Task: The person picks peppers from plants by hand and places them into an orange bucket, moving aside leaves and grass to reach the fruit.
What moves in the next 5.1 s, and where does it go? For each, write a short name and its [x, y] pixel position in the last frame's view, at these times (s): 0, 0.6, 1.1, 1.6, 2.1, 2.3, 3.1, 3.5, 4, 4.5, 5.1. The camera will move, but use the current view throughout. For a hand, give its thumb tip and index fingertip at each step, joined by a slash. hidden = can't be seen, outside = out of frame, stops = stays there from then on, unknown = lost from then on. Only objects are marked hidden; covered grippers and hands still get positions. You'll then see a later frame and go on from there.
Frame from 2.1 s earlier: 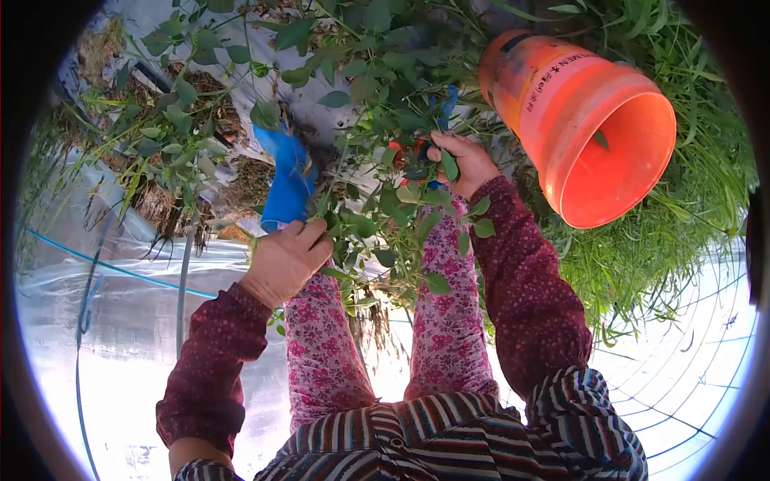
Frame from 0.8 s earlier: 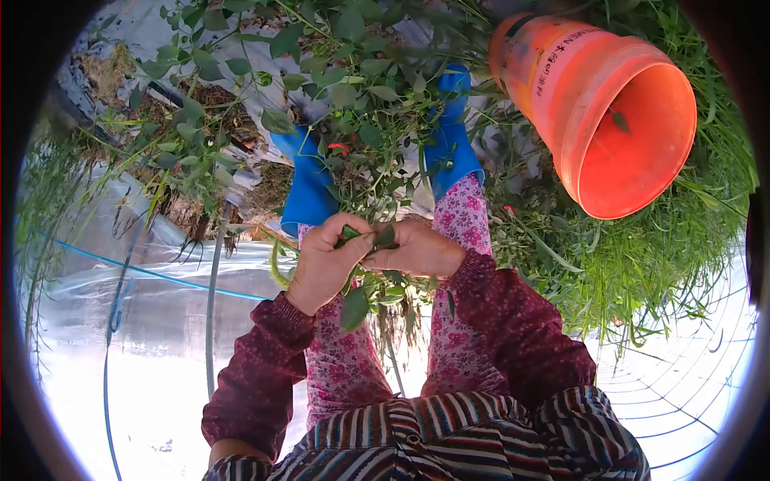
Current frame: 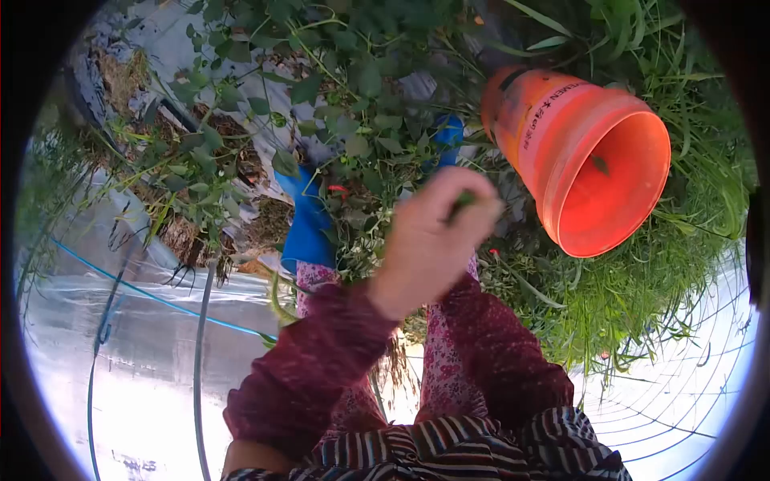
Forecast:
handful of green peppers: hidden hidden hidden hidden hidden hidden hidden hidden [442, 196] [440, 181] [427, 204]
leafy pepper plant: [367, 174] [393, 162] [374, 161] [367, 162] [372, 164] [378, 161] [367, 155] [371, 156] [367, 167] [349, 181] [336, 172]
left hand: [487, 214]/[486, 198] [380, 165]/[382, 135] [358, 181]/[367, 170] [347, 154]/[356, 146] [342, 142]/[351, 123] [378, 160]/[370, 126] [385, 207]/[390, 201] [386, 207]/[385, 197] [366, 210]/[366, 198] [333, 209]/[333, 200] [299, 185]/[302, 174]
right hand: [394, 246]/[400, 218] [594, 191]/[592, 181] [544, 195]/[553, 172] [387, 209]/[379, 179] [383, 221]/[378, 192] [377, 225]/[374, 196] [388, 180]/[395, 172] [404, 176]/[403, 175] [431, 195]/[426, 191] [432, 187]/[426, 171] [416, 204]/[408, 171]

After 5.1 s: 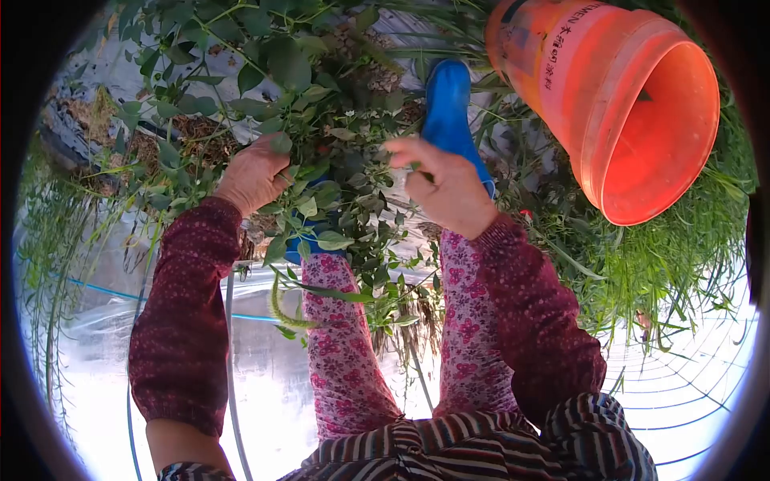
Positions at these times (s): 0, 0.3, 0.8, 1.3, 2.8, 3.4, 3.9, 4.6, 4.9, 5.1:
handful of green peppers: [426, 176] hidden hidden hidden hidden [383, 210] [383, 144] hidden hidden hidden
leafy pepper plant: [319, 150] [306, 147] [306, 146] [307, 150] [315, 121] [314, 116] [317, 117] [328, 115] [348, 131] [372, 140]
left hand: [279, 175]/[278, 162] [282, 173]/[268, 167] [292, 174]/[271, 175] [286, 178]/[291, 169] [277, 121]/[288, 97] [279, 127]/[282, 105] [267, 146]/[259, 119] [298, 152]/[304, 134] [356, 180]/[362, 150] [391, 182]/[396, 148]
right hand: [411, 178]/[395, 138] [376, 130]/[377, 103] [369, 130]/[370, 127] [327, 177]/[328, 167] [356, 125]/[367, 115] [361, 219]/[361, 219] [367, 128]/[368, 130] [373, 119]/[374, 115] [396, 150]/[399, 143] [417, 158]/[420, 150]

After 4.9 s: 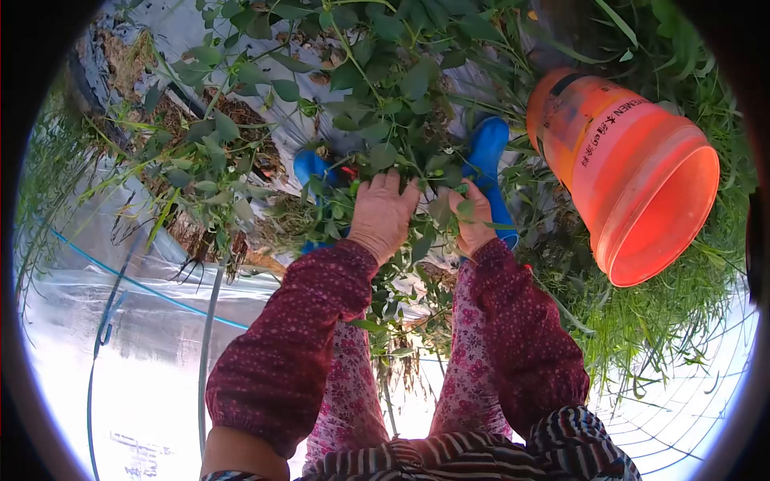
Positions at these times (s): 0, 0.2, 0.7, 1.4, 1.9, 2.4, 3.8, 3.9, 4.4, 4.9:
leafy pepper plant: [409, 162] [434, 177] [415, 167] [363, 141] [363, 141] hidden hidden hidden hidden hidden
sparse leafy pepper plant: [202, 150] [202, 150] [202, 150] [202, 150] [202, 150] [208, 161] [205, 166] [203, 166] [214, 156] [212, 166]
left hand: [399, 211]/[411, 183] [432, 219]/[444, 188] [449, 232]/[457, 199] [439, 279]/[446, 246] [226, 211]/[210, 175] [222, 207]/[214, 185] [213, 240]/[206, 224] [203, 244]/[197, 229] [180, 205]/[187, 183] [201, 231]/[203, 222]
right hand: [444, 191]/[448, 185] [464, 203]/[467, 196] [548, 229]/[543, 219] [343, 206]/[328, 180] [354, 222]/[347, 199] [255, 182]/[250, 172] [248, 200]/[255, 201] [248, 198]/[253, 197] [245, 196]/[246, 191] [235, 190]/[235, 186]

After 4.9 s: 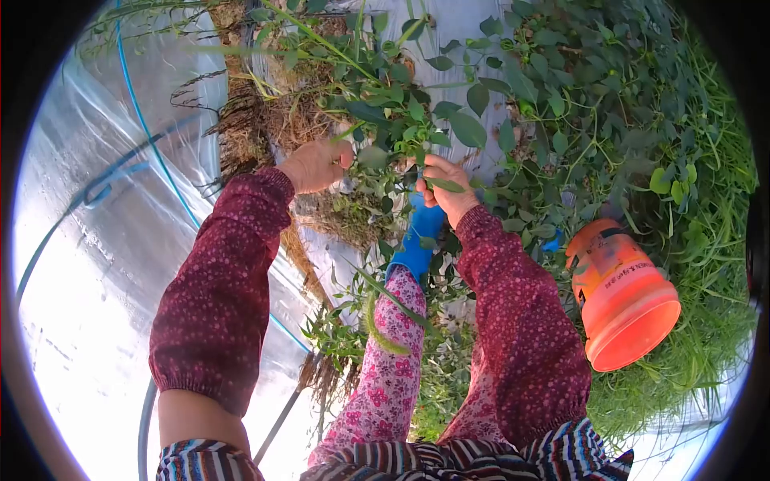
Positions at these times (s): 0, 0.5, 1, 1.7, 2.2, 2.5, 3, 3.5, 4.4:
sparse leafy pepper plant: [391, 126] [378, 124] [380, 110] [380, 110] [380, 101] [376, 96] [394, 102] [420, 113] [420, 113]
left hand: [340, 172]/[346, 166] [323, 173]/[317, 175] [276, 110]/[288, 84] [327, 58]/[331, 35] [344, 61]/[344, 55] [336, 73]/[338, 70] [314, 62]/[315, 56] outside [379, 52]/[363, 44]
right hand: [424, 170]/[414, 164] [437, 239]/[423, 229] [427, 229]/[412, 219] [429, 235]/[415, 227] [427, 231]/[413, 226] [425, 232]/[411, 227] [429, 236]/[415, 228] [443, 239]/[429, 231] [459, 245]/[444, 236]

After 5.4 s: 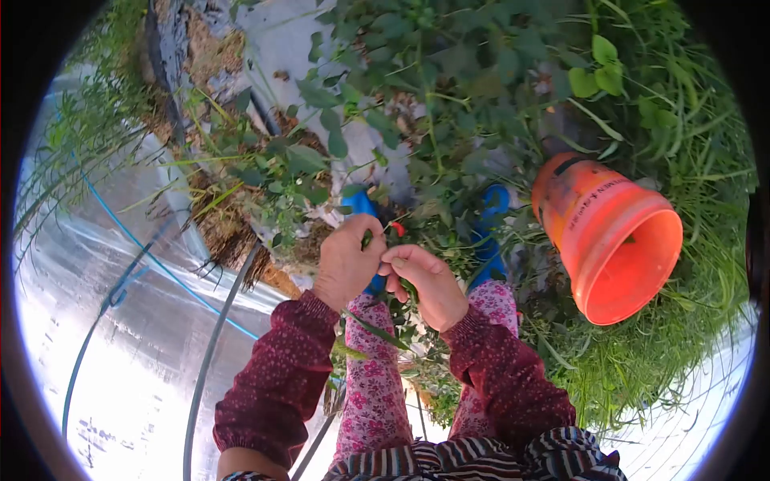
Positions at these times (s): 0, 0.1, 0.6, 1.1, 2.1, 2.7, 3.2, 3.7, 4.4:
handful of green peppers: [409, 290] [492, 301] hidden hidden hidden hidden hidden hidden hidden
small green pepper: [367, 239] [445, 250] hidden hidden hidden hidden hidden hidden hidden
bushy pepper plant: [409, 72] [409, 72] [409, 72] [414, 61] [359, 82] [398, 108] [357, 101] [343, 102] [365, 132]
left hand: [385, 238]/[378, 231] [480, 254]/[472, 251] [580, 181]/[585, 172] [391, 111]/[405, 83] [343, 50]/[369, 39] [375, 124]/[398, 120] [336, 77]/[366, 72] [348, 56]/[362, 60] [347, 117]/[370, 108]
right hand: [405, 263]/[393, 258] [508, 275]/[494, 267] [634, 293]/[634, 280] [550, 254]/[544, 244] [436, 146]/[437, 143] [465, 115]/[465, 102] [429, 146]/[422, 130] [380, 144]/[372, 116] [406, 215]/[401, 208]

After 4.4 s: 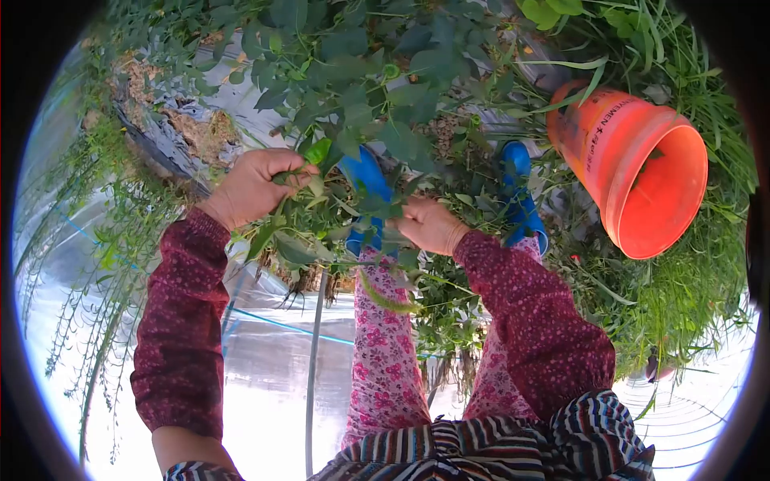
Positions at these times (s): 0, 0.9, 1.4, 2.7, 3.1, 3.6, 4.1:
bright green pepper: [318, 152] [318, 152] [400, 184] [436, 234] [425, 256] hidden hidden
curled green pepper: [391, 71] [391, 71] [391, 71] [391, 71] [391, 71] [391, 71] [409, 136]
bushy pepper plant: [331, 174] [388, 166] [387, 157] [399, 99] [448, 58] [416, 91] [388, 130]
left hand: [297, 190]/[310, 174] [365, 202]/[379, 190] [377, 205]/[389, 184] [387, 187]/[398, 175] [501, 108]/[499, 93] [418, 117]/[416, 113] [394, 145]/[393, 146]
right hand: [393, 225]/[391, 218] [414, 185]/[421, 160] [387, 202]/[390, 167] [415, 241]/[414, 239] [414, 259]/[414, 255] [501, 193]/[502, 196] [416, 147]/[412, 129]

